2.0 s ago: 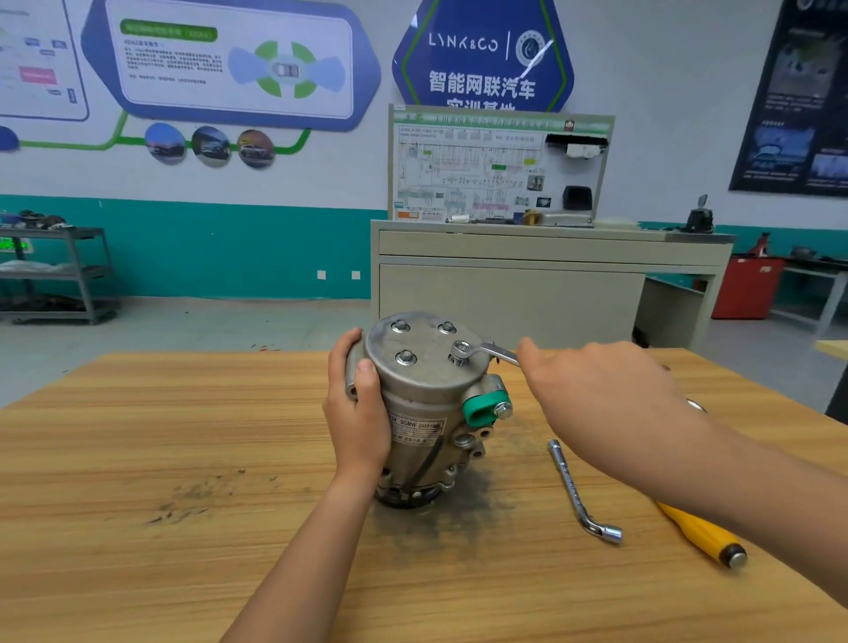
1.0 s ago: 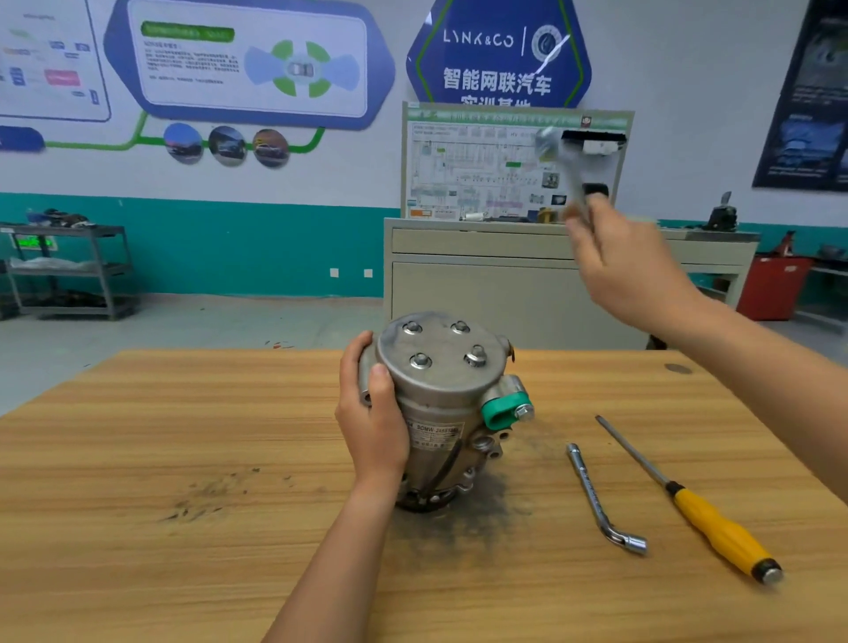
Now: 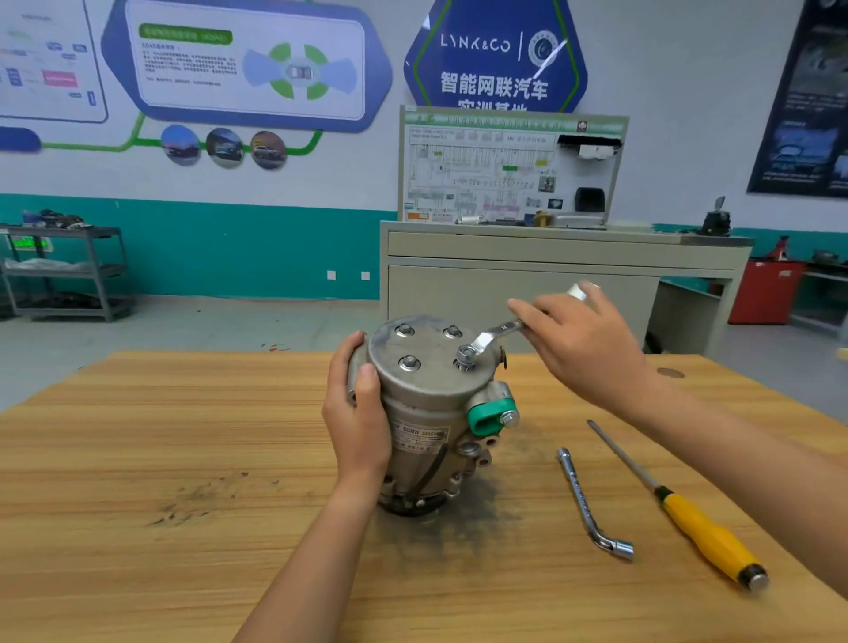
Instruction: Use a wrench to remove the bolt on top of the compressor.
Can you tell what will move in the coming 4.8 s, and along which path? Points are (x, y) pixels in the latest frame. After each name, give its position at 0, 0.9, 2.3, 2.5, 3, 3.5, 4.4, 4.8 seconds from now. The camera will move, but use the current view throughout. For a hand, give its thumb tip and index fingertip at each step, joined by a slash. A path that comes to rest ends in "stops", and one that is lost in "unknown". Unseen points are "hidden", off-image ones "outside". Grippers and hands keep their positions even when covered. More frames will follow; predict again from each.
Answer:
silver offset ring wrench: (509, 326) (518, 358) (503, 329) (527, 354) (499, 358) (505, 351) (515, 355) (500, 361)
left hand: (365, 366)/(367, 334) (376, 369)/(370, 332) (368, 367)/(366, 336) (385, 377)/(372, 340) (362, 380)/(354, 339) (351, 367)/(356, 337) (367, 353)/(373, 331) (366, 352)/(373, 333)
right hand: (531, 321)/(529, 304) (574, 381)/(524, 313) (528, 345)/(508, 317) (575, 368)/(537, 322) (544, 380)/(509, 324) (525, 356)/(548, 366) (542, 365)/(516, 333) (557, 384)/(510, 321)

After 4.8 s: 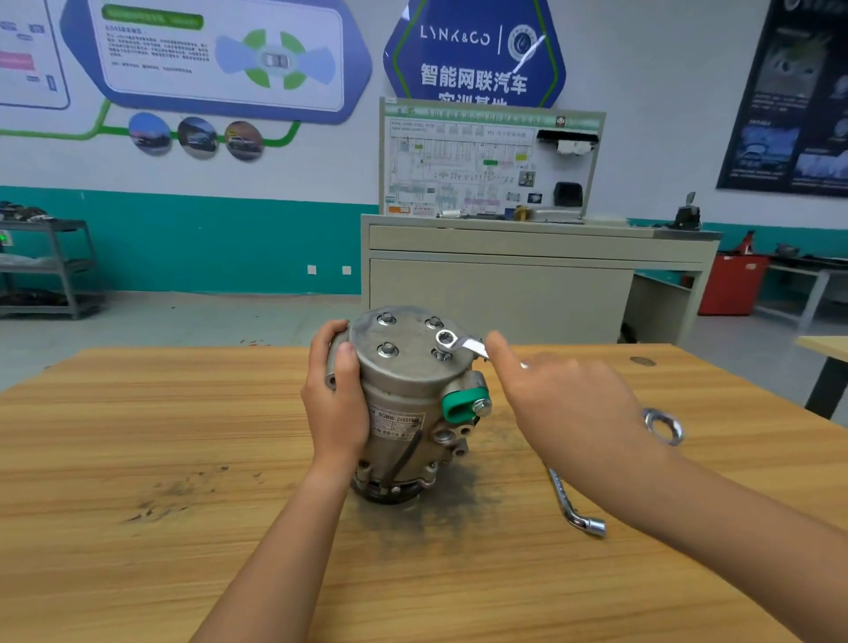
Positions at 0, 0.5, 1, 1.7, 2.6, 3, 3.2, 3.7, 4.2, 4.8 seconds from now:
silver offset ring wrench: (478, 349) (454, 345) (461, 307) (497, 345) (464, 307) (489, 261) (499, 336) (484, 345) (445, 285) (490, 337)
metal compressor with green cap: (405, 404) (383, 406) (406, 401) (412, 405) (406, 400) (401, 401) (406, 401) (406, 403) (414, 399) (417, 402)
short silver hex bolt: (443, 351) (419, 351) (444, 350) (448, 347) (446, 353) (439, 347) (439, 347) (446, 350) (452, 346) (452, 346)
left hand: (346, 342)/(353, 324) (316, 356)/(328, 335) (341, 345)/(349, 322) (349, 352)/(351, 324) (344, 357)/(350, 329) (336, 351)/(342, 328) (341, 351)/(348, 326) (344, 350)/(349, 324) (355, 332)/(368, 312) (357, 348)/(359, 320)
right hand: (533, 370)/(487, 310) (493, 359)/(463, 298) (467, 293)/(461, 280) (543, 364)/(496, 300) (480, 310)/(470, 279) (494, 280)/(485, 254) (530, 349)/(495, 316) (502, 364)/(492, 330) (440, 270)/(437, 258) (537, 354)/(495, 296)

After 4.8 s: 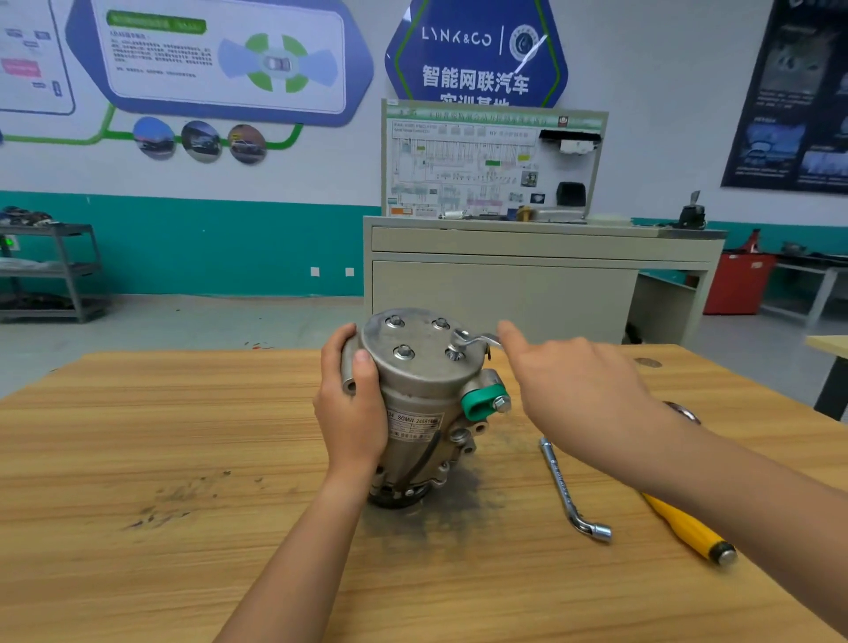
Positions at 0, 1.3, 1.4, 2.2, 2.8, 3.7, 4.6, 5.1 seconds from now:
silver offset ring wrench: (493, 341) (480, 325) (482, 328) (490, 346) (466, 333) (474, 353) (485, 288) (477, 360)
metal compressor with green cap: (419, 407) (399, 417) (399, 417) (399, 417) (417, 413) (412, 410) stops
short silver hex bolt: (440, 322) (440, 322) (440, 322) (440, 322) (440, 322) (448, 351) (432, 360) (440, 354)
left hand: (358, 352)/(360, 323) (437, 348)/(442, 331) (435, 326)/(439, 320) (263, 425)/(251, 408) (425, 393)/(367, 335) (369, 356)/(356, 346) (338, 329)/(341, 362) (345, 337)/(351, 358)
right hand: (540, 358)/(497, 298) (458, 328)/(468, 368) (460, 327)/(471, 366) (466, 345)/(494, 391) (467, 327)/(461, 327) (471, 357)/(488, 349) (492, 300)/(468, 265) (537, 370)/(484, 311)

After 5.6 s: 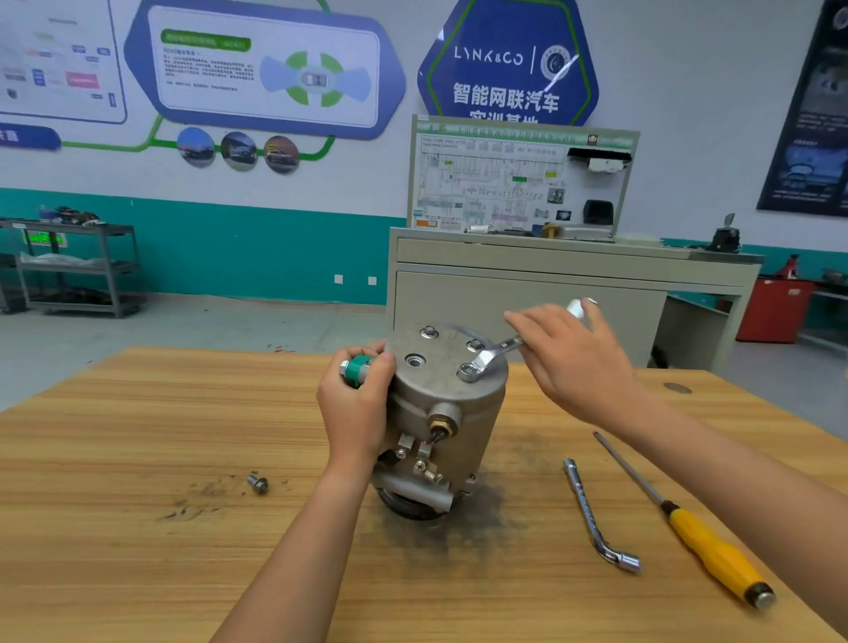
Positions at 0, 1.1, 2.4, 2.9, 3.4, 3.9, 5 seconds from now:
silver offset ring wrench: (510, 345) (521, 365) (535, 377) (467, 287) (527, 376) (517, 378) (541, 224)
left hand: (388, 352)/(383, 359) (383, 362)/(383, 377) (392, 357)/(386, 374) (378, 347)/(371, 363) (376, 367)/(375, 383) (385, 370)/(384, 383) (370, 354)/(366, 362)
right hand: (526, 342)/(519, 315) (574, 381)/(543, 351) (546, 387)/(580, 398) (489, 265)/(492, 272) (550, 382)/(515, 346) (570, 456)/(568, 392) (518, 250)/(509, 245)

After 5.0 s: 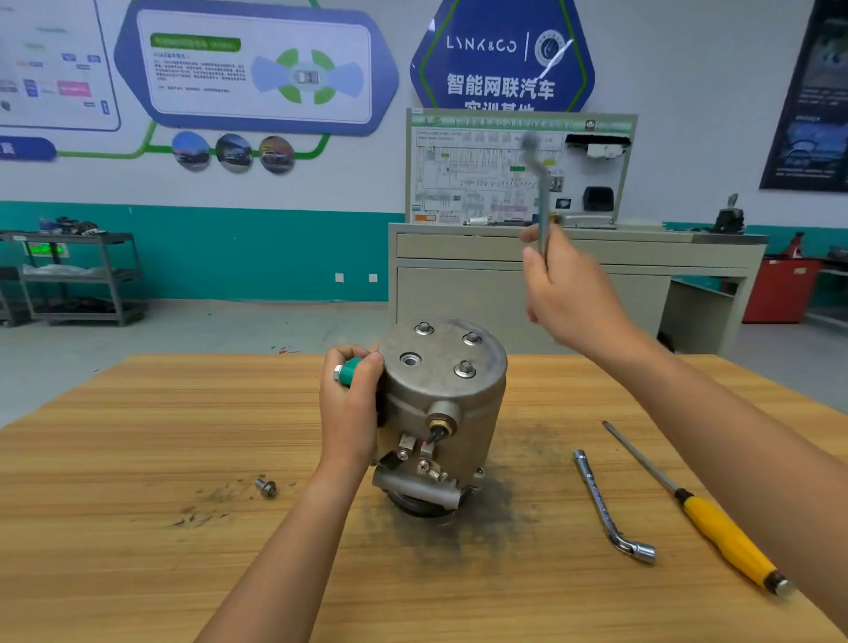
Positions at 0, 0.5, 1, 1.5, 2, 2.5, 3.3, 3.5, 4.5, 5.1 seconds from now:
silver offset ring wrench: (543, 212) (534, 375) (536, 374) (495, 317) (531, 311) (527, 368) (488, 313) (565, 265) (532, 361) (482, 318)
metal compressor with green cap: (436, 418) (438, 419) (446, 418) (446, 417) (447, 418) (446, 419) (445, 418) (441, 417) (455, 419) (445, 416)
short silver hex bolt: (465, 369) (465, 369) (484, 361) (479, 365) (485, 364) (485, 361) (478, 366) (477, 363) (501, 357) (486, 363)
left hand: (373, 353)/(369, 362) (383, 370)/(381, 356) (402, 360)/(388, 341) (395, 349)/(402, 333) (400, 359)/(395, 341) (397, 361)/(394, 342) (393, 350)/(402, 333) (390, 361)/(390, 341) (430, 363)/(399, 337) (398, 360)/(402, 338)
right hand: (521, 240)/(511, 236) (560, 379)/(523, 341) (595, 432)/(586, 386) (491, 302)/(486, 292) (558, 324)/(518, 270) (584, 380)/(543, 347) (498, 300)/(502, 303) (551, 286)/(566, 303) (583, 383)/(549, 326) (466, 300)/(456, 275)

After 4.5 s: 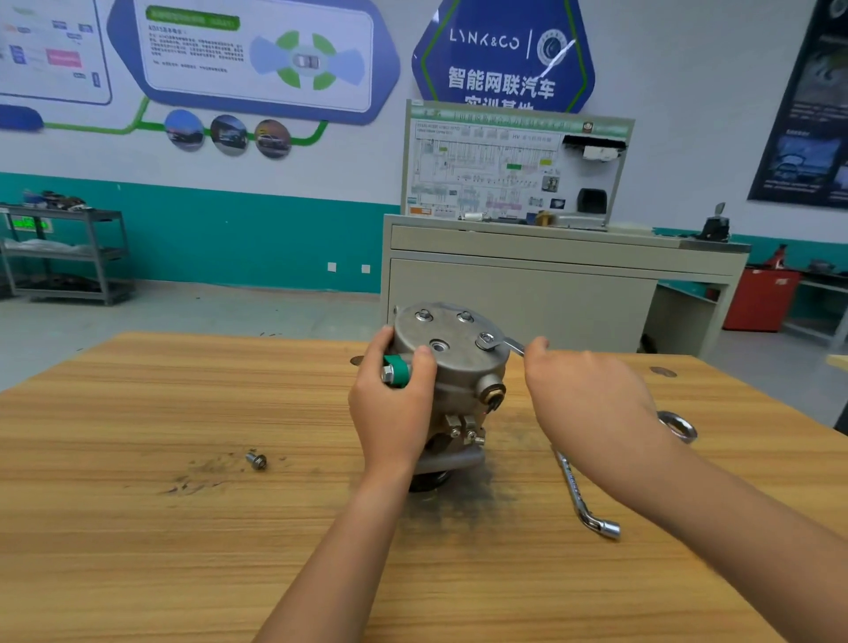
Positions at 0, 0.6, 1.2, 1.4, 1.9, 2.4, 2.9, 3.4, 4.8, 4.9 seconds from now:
silver offset ring wrench: (515, 346) (471, 306) (499, 339) (506, 333) (506, 345) (488, 307) (506, 291) (496, 343) (523, 341) (517, 347)
short silver hex bolt: (486, 341) (473, 349) (466, 341) (466, 341) (475, 337) (474, 346) (464, 342) (464, 338) (473, 343) (473, 343)
left hand: (419, 344)/(392, 319) (390, 341)/(395, 319) (392, 356)/(368, 331) (399, 357)/(371, 331) (411, 356)/(379, 328) (391, 343)/(383, 319) (381, 350)/(371, 327) (385, 353)/(364, 331) (395, 348)/(382, 325) (392, 348)/(380, 326)
right hand: (560, 367)/(532, 314) (456, 288)/(448, 264) (548, 367)/(503, 308) (560, 360)/(515, 304) (553, 371)/(522, 319) (484, 296)/(473, 261) (523, 306)/(502, 269) (543, 363)/(501, 294) (551, 352)/(519, 307) (548, 355)/(516, 309)

